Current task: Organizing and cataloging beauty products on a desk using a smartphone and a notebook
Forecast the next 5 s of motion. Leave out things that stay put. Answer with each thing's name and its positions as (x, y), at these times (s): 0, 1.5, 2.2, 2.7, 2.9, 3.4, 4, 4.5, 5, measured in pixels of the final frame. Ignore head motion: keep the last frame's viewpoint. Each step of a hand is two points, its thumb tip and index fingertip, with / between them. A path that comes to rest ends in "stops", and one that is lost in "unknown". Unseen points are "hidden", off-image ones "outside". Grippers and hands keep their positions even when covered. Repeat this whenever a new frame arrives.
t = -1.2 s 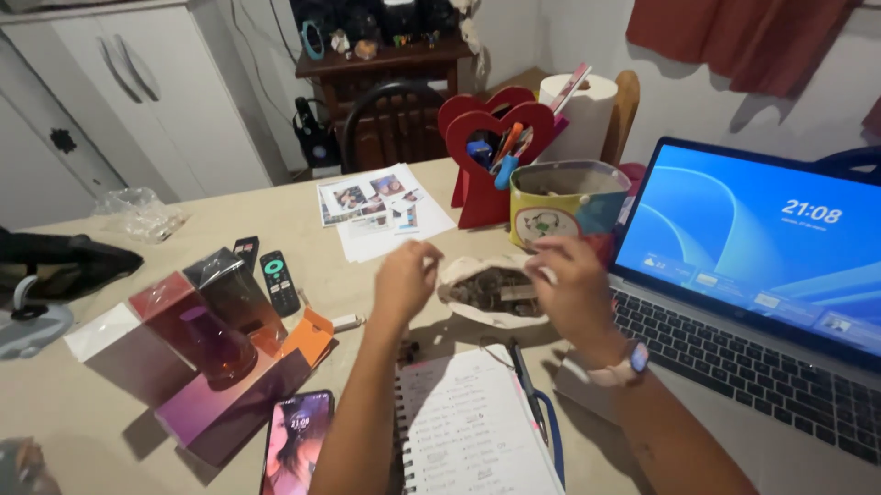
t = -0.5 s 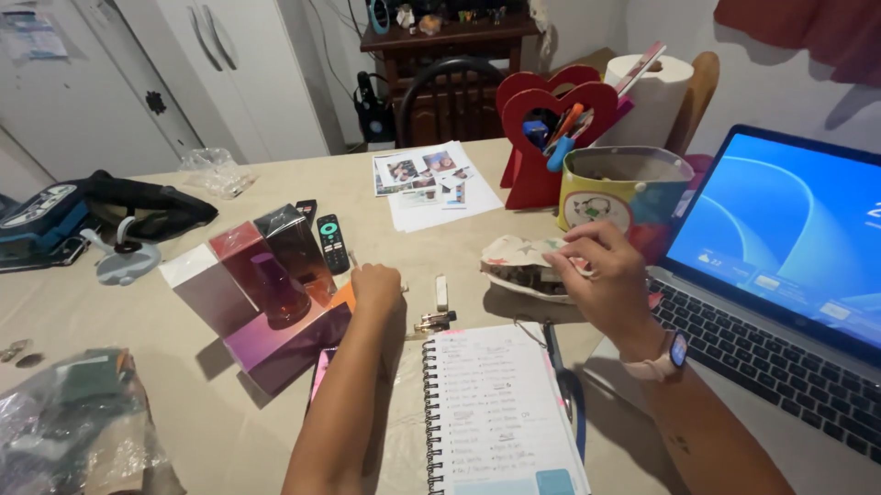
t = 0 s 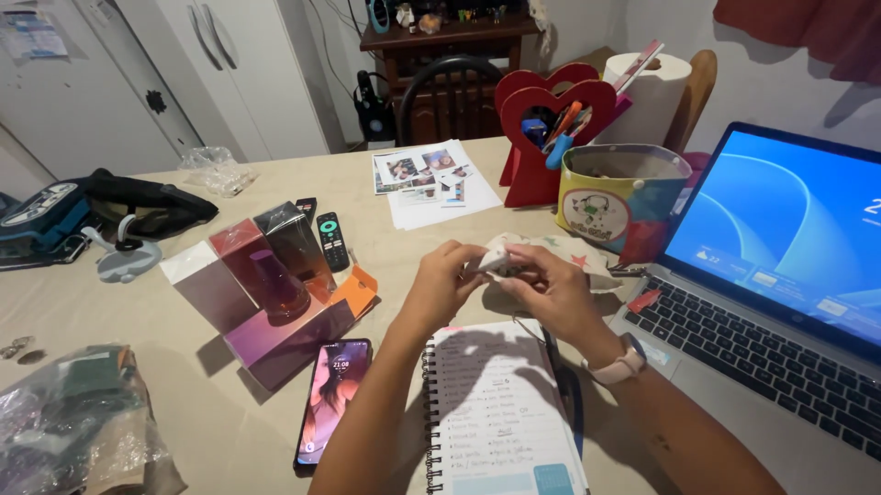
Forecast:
white-sleeved perfume sample with gold tip: (491, 260) (487, 344) stops
white-sleeved perfume sample: hidden (495, 270) (501, 275) (535, 276) (548, 273) (542, 280) (513, 311) (502, 295) (501, 279)
clear perfume vial: hidden hidden hidden (473, 299) (476, 300) (473, 307) (491, 362) stops
dark perfume vial with black cap: (440, 313) (440, 313) (440, 313) (440, 313) (440, 313) (440, 313) (440, 313) (448, 313) (462, 265)
left hand: (487, 277)/(486, 257) (488, 297)/(477, 279) (418, 337)/(415, 327) (461, 310)/(460, 299) (465, 308)/(463, 297) (462, 318)/(461, 303) (427, 316)/(423, 306) (439, 318)/(439, 310) (452, 277)/(449, 269)
right hand: (501, 282)/(506, 245) (491, 282)/(486, 274) (505, 277)/(492, 278) (487, 291)/(519, 289) (496, 294)/(530, 290) (495, 314)/(519, 304) (513, 349)/(509, 337) (494, 312)/(501, 305) (497, 290)/(490, 276)

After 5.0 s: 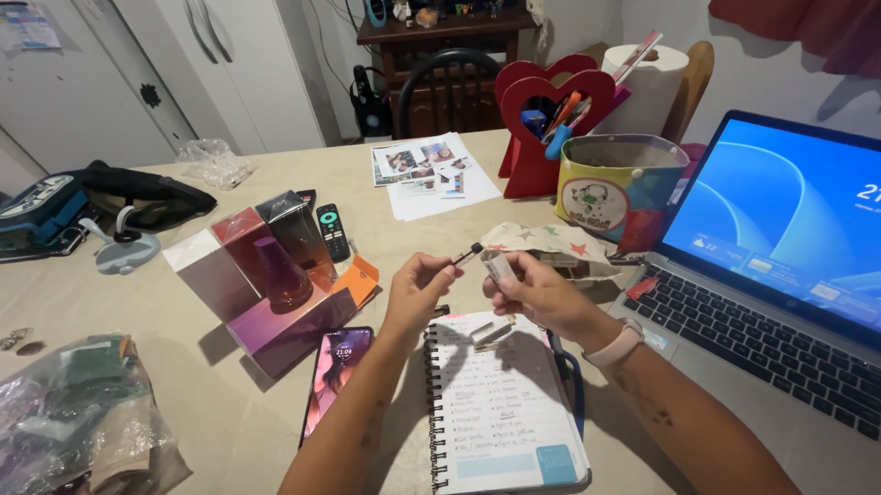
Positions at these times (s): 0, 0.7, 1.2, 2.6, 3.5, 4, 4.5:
white-sleeved perfume sample: (501, 272) (497, 273) (505, 265) (545, 274) (564, 267) (555, 267) (503, 273)
dark perfume vial with black cap: (465, 256) (473, 260) (478, 265) (484, 280) (500, 264) (494, 271) (457, 261)
left hand: (454, 269)/(451, 261) (480, 288)/(464, 244) (481, 288)/(453, 247) (468, 292)/(467, 284) (483, 283)/(479, 271) (483, 289)/(483, 273) (467, 279)/(466, 250)
right hand: (499, 281)/(491, 268) (492, 291)/(489, 256) (493, 281)/(493, 255) (503, 271)/(529, 277) (528, 254)/(550, 270) (514, 260)/(539, 274) (496, 273)/(488, 274)

